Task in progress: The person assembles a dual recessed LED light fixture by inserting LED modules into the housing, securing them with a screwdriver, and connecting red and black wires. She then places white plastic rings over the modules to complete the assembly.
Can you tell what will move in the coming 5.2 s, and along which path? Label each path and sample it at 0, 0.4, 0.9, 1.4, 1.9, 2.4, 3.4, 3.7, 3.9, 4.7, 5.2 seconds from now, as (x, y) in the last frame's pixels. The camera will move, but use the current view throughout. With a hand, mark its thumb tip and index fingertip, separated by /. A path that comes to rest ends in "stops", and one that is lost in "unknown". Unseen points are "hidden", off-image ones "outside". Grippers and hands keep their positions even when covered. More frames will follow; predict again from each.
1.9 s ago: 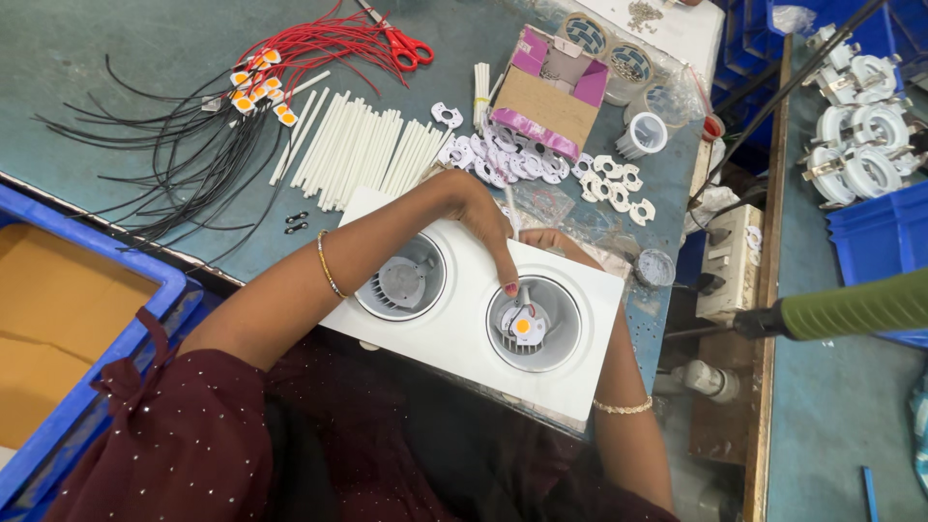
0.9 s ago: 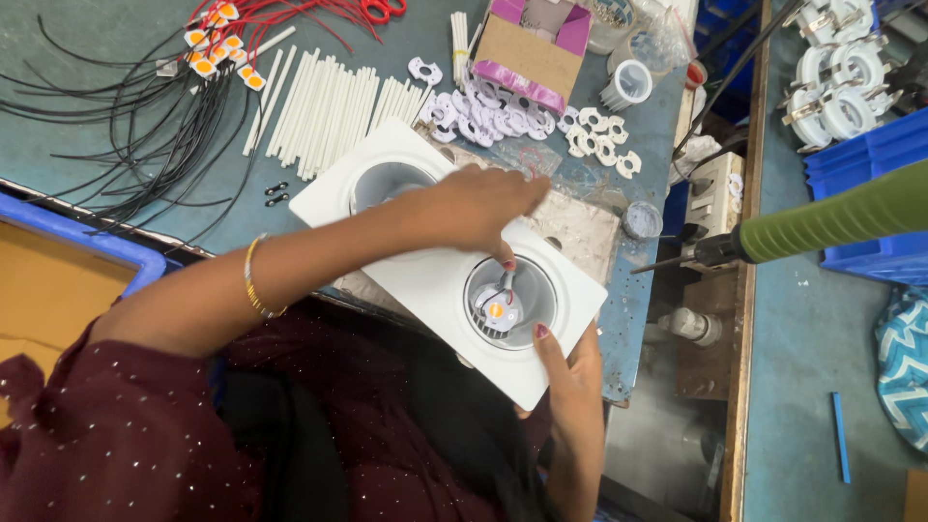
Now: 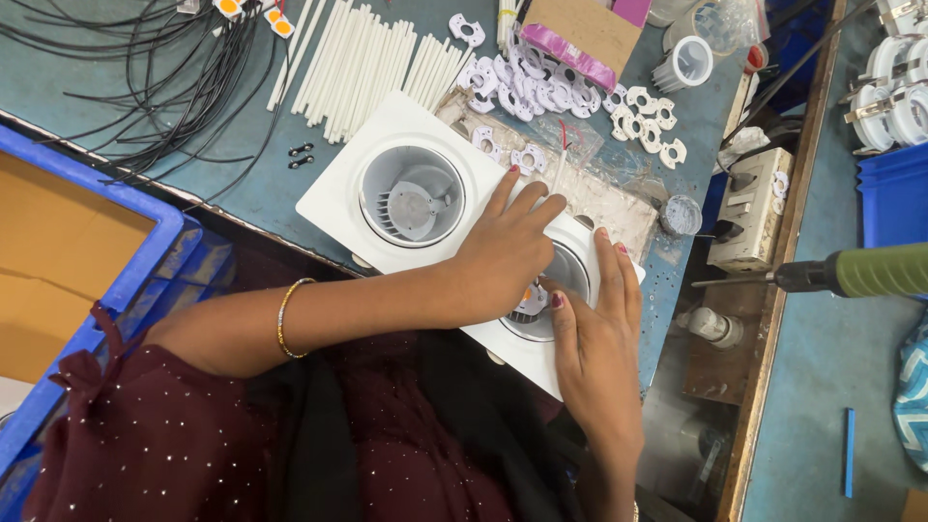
left hand: (525, 287)/(524, 265) (522, 291)/(521, 261) (523, 280)/(520, 258) (525, 277)/(528, 257) (529, 285)/(529, 254) (522, 295)/(512, 283) (527, 288)/(518, 271) (519, 275)/(511, 270) (513, 279)/(501, 284) (519, 274)/(509, 276) (514, 276)/(502, 282)
right hand: (559, 301)/(546, 283) (557, 298)/(546, 286) (555, 302)/(544, 283) (550, 302)/(542, 279) (544, 294)/(543, 282) (549, 301)/(539, 274) (547, 299)/(534, 273) (650, 228)/(635, 210) (612, 212)/(587, 198) (561, 221)/(545, 210) (560, 232)/(548, 221)

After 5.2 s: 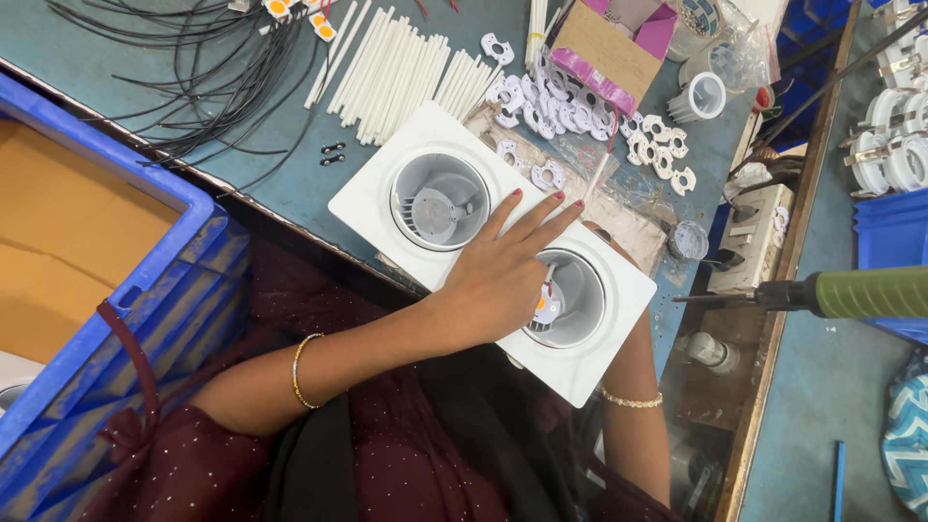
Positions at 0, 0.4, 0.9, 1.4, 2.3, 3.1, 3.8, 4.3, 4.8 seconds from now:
small black clamp with screws: (334, 160) (334, 160) (334, 160) (334, 160) (334, 160) (334, 160) (334, 160) (336, 156) (303, 113)
left hand: (530, 287)/(518, 293) (533, 292)/(525, 291) (532, 290)/(522, 292) (534, 289)/(525, 292) (532, 299)/(525, 305) (317, 161)/(314, 146) (320, 172)/(310, 163) (337, 166)/(324, 156) (302, 117)/(292, 110)
right hand: (572, 248)/(560, 236) (564, 266)/(555, 253) (564, 265)/(557, 250) (583, 222)/(577, 216) (647, 291)/(630, 281) (555, 320)/(549, 292) (548, 323)/(554, 288) (540, 325)/(547, 292) (586, 299)/(585, 277)

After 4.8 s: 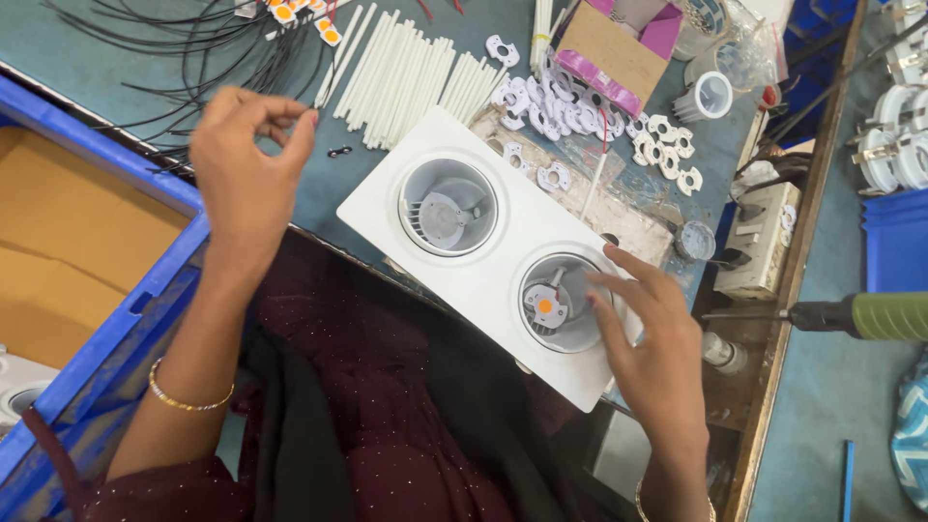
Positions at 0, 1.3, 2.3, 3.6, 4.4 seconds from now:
green electric screwdriver: (874, 316) (874, 316) (883, 458) (844, 302) (883, 331)
small black clamp with screws: (313, 113) (591, 302) hidden hidden (548, 295)
left hand: (312, 117)/(302, 110) (567, 306)/(564, 304) (539, 284)/(545, 283) (543, 295)/(544, 284) (525, 298)/(524, 295)
right hand: (594, 299)/(593, 277) (603, 317)/(605, 302) outside outside/(795, 289) outside/(811, 291)

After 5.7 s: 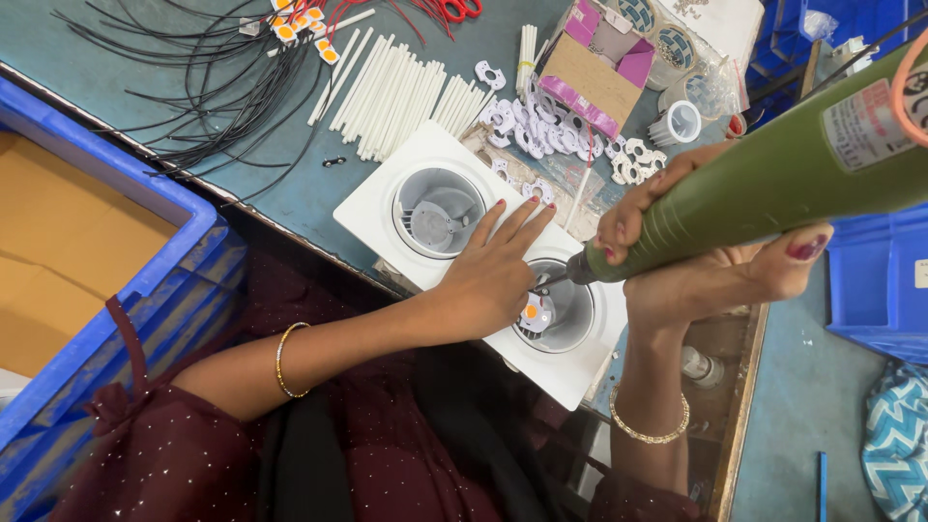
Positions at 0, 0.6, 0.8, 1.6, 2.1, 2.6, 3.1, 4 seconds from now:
green electric screwdriver: (761, 186) (766, 194) (775, 198) (791, 191) (785, 207) (790, 211) (797, 240) (799, 219)
right hand: (822, 265)/(666, 212) (821, 260)/(672, 201) (829, 266)/(680, 202) (825, 272)/(703, 175) (823, 304)/(673, 211) (844, 293)/(687, 211) (842, 316)/(695, 229) (775, 303)/(667, 221)

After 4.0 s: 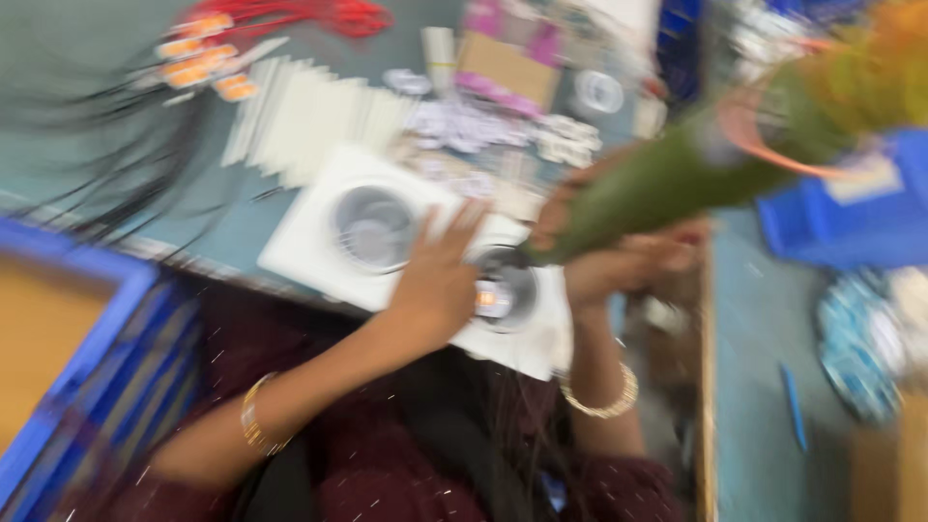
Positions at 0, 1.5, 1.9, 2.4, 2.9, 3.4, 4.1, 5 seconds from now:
white dual recessed light housing: (432, 261) (511, 291) (462, 269) (458, 262) stops
green electric screwdriver: (696, 167) hidden (678, 182) (772, 185) (763, 188) (748, 200) (751, 187) (712, 214)
left hand: (473, 291)/(465, 288) (464, 300)/(472, 260) (491, 285)/(506, 251) (489, 288)/(499, 257) (489, 283)/(499, 257) (492, 284)/(500, 256) (487, 285)/(496, 254) (497, 287)/(502, 257)
right hand: (690, 248)/(587, 191) (474, 238)/(490, 224) (552, 212)/(586, 185) (637, 193)/(661, 195) (640, 198)/(658, 201) (615, 203)/(640, 202) (624, 198)/(644, 192) (574, 208)/(608, 198)

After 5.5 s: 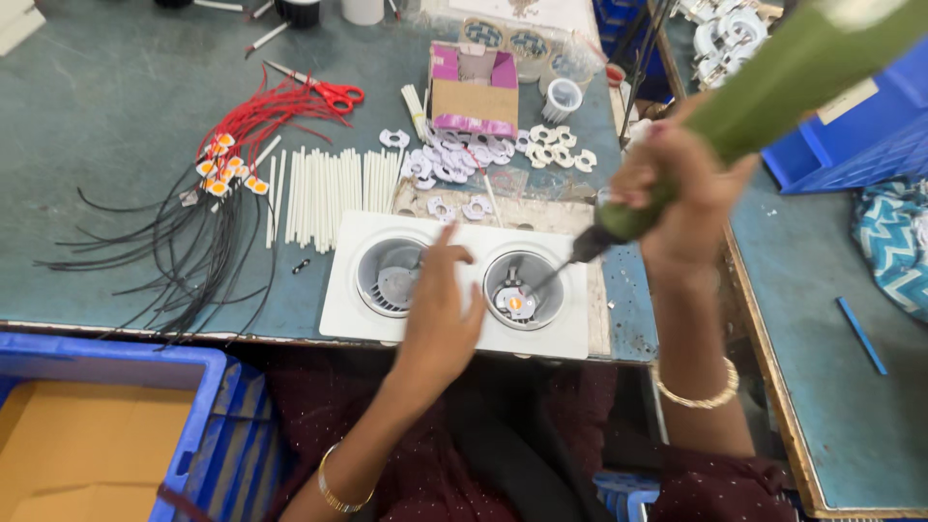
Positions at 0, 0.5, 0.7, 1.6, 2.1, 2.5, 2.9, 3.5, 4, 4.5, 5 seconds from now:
white dual recessed light housing: (458, 283) (463, 279) (464, 285) (515, 270) (529, 303) (540, 298) (542, 335) (525, 334) (540, 296) (536, 265) (516, 270)
green electric screwdriver: (754, 101) (723, 118) stops
LED module with white holder ring: (515, 303) (515, 303) (515, 303) (554, 312) (575, 317) (586, 310) (598, 311) (587, 312) (586, 295) (581, 271) (551, 262)
left hand: (473, 290)/(463, 261) (362, 270)/(356, 269) (367, 279)/(357, 267) (483, 357)/(457, 306) (451, 344)/(432, 288) (444, 303)/(421, 244) (440, 270)/(462, 268) (432, 279)/(457, 267) (430, 280)/(451, 262) (444, 303)/(439, 270) (446, 321)/(431, 271)
right hand: (666, 128)/(672, 132) (761, 266)/(821, 248) (587, 298)/(585, 280) (606, 304)/(587, 293) (626, 320)/(614, 314) (641, 320)/(626, 308) (657, 334)/(664, 299) (644, 341)/(656, 304) (640, 312)/(642, 284) (635, 266)/(631, 252) (593, 250)/(588, 239)

